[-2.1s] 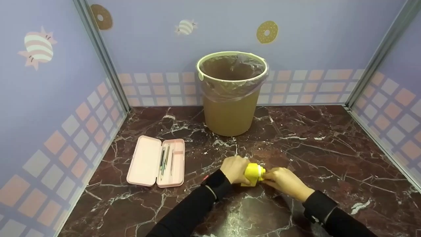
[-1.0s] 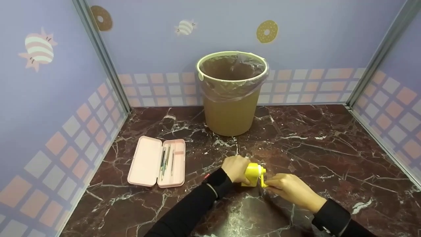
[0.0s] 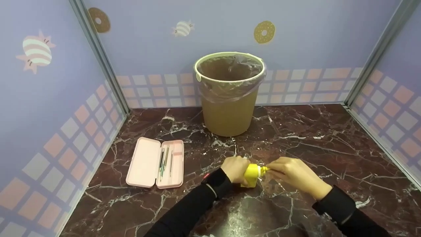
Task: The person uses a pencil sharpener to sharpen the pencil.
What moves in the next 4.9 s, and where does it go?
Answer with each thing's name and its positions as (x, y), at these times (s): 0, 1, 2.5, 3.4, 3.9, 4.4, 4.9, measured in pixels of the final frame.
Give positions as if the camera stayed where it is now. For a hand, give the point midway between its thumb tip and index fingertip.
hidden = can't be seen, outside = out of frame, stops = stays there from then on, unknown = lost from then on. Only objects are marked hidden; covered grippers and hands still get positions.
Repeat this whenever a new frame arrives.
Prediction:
right hand: (265, 168) (261, 156) (262, 174) (261, 184) (264, 187) (265, 185) (265, 176)

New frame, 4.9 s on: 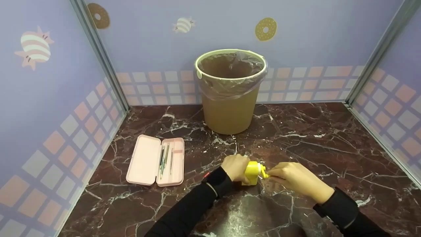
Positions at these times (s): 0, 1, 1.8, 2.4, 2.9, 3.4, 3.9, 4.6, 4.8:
right hand: (266, 174) (263, 156) (263, 161) (265, 171) (263, 177) (262, 182) (266, 181) (266, 159) (265, 156)

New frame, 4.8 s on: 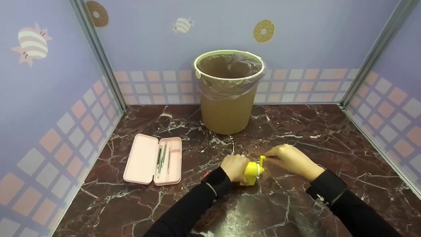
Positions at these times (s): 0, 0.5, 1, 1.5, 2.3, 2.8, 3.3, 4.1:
right hand: (262, 156) (261, 164) (260, 180) (263, 185) (263, 159) (258, 158) (261, 176) (265, 171)

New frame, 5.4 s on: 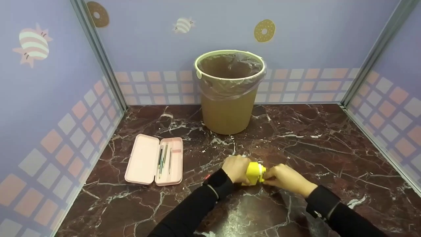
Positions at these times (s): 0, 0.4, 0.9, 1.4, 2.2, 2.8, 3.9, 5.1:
right hand: (262, 180) (265, 184) (265, 161) (259, 158) (260, 178) (263, 185) (261, 162) (257, 172)

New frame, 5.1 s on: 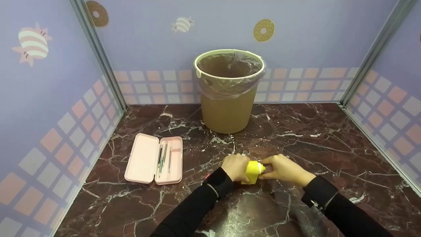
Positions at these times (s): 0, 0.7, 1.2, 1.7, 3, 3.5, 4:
left hand: (244, 172) (249, 168) (239, 165) (234, 167) stops

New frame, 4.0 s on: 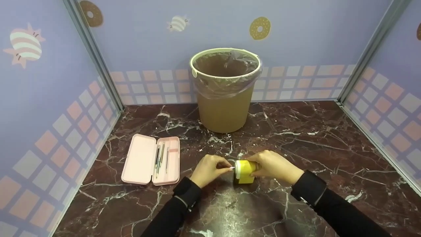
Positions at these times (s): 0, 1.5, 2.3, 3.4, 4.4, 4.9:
short teal pencil: (232, 168) (231, 169) (231, 168) (230, 169) (226, 168) (223, 168)
left hand: (229, 166) (227, 166) (226, 166) (224, 167) (218, 167) (214, 167)

